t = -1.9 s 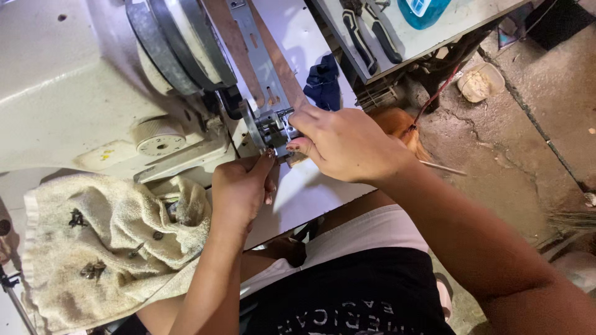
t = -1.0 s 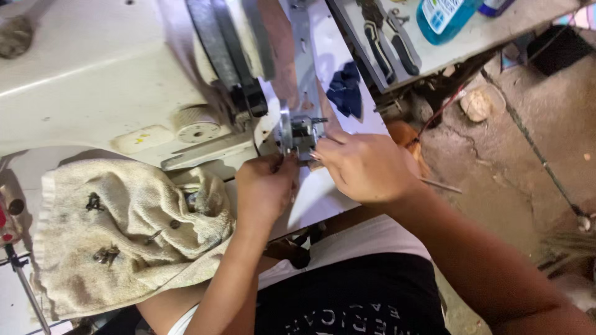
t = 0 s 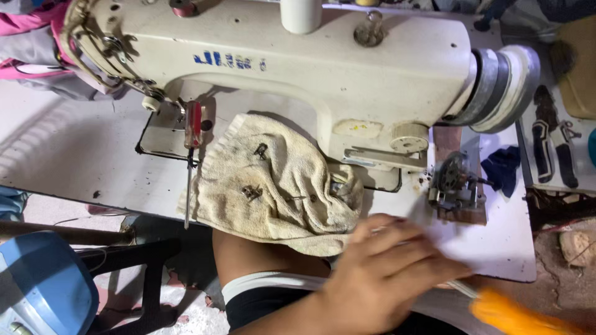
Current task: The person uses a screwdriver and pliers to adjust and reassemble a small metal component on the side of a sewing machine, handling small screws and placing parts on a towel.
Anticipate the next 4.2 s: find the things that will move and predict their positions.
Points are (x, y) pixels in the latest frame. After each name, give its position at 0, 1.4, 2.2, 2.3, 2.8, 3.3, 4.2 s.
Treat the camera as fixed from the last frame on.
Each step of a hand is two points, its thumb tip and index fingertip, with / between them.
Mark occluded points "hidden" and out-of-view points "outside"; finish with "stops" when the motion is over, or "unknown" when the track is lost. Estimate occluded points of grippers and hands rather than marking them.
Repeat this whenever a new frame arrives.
metal bobbin winder assembly: (456, 184) (449, 172) (419, 161) (414, 159) (426, 156) (426, 163) (421, 158)
orange-handled screwdriver: (477, 296) (235, 114) stops
left hand: (447, 275)/(474, 260) (334, 218)/(321, 205) (428, 236)/(415, 221) (428, 236)/(414, 222) (417, 205)/(394, 175) (410, 187)/(407, 170) (413, 182)/(407, 167)
right hand: (498, 264)/(514, 257) (456, 189)/(461, 175) (435, 177)/(434, 163) (431, 174)/(429, 163) (443, 169)/(449, 147) (453, 222)/(474, 188) (452, 214)/(471, 186)

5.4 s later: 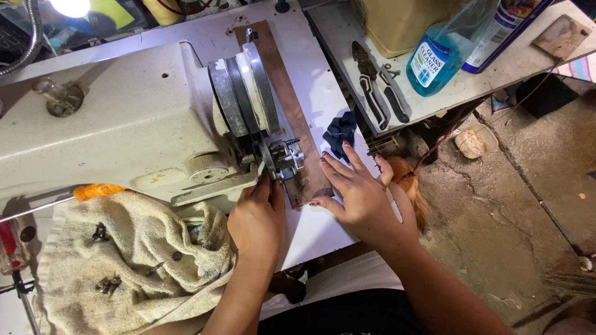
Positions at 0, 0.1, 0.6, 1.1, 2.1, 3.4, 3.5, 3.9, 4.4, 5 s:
left hand: (277, 186)/(267, 176) (276, 186)/(267, 176) (276, 203)/(267, 189) (299, 214)/(293, 191) (305, 209)/(298, 189) stops
right hand: (315, 202)/(326, 165) (315, 203)/(326, 165) (312, 203)/(325, 165) (317, 204)/(323, 166) (313, 193)/(321, 150) (295, 174)/(295, 151) stops

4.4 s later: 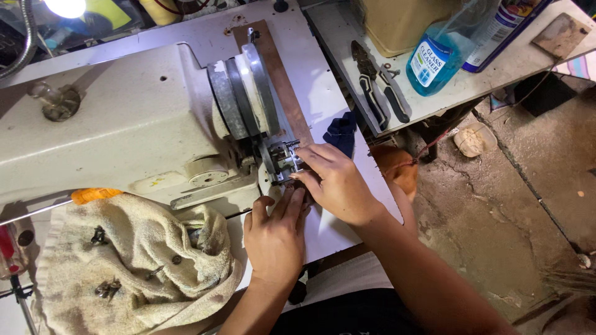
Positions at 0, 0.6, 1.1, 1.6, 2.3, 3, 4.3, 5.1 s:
left hand: (304, 209)/(299, 190) (304, 209)/(298, 190) (299, 217)/(290, 195) (278, 208)/(268, 196) (291, 198)/(284, 184) (276, 206)/(271, 191) (276, 190)/(269, 179) (275, 189)/(267, 181)
right hand: (296, 174)/(298, 153) (295, 175)/(297, 151) (319, 175)/(322, 142) (335, 195)/(335, 180) (315, 189)/(320, 171) stops

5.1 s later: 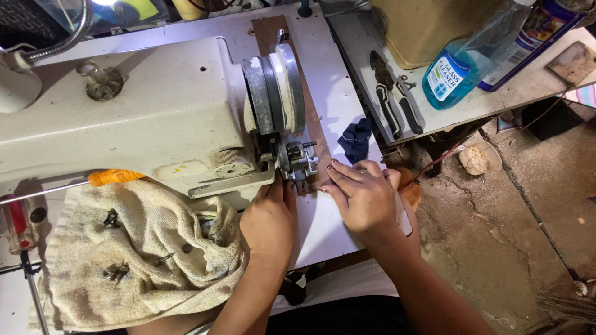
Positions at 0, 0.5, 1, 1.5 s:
metal bobbin winder assembly: (297, 160) (296, 157) (294, 159) (326, 131)
left hand: (287, 186)/(279, 178) (288, 189)/(279, 183) (285, 187)/(279, 181) (284, 204)/(279, 188)
right hand: (323, 187)/(331, 171) (322, 189)/(332, 169) (299, 168)/(314, 155) (345, 133)/(349, 126)

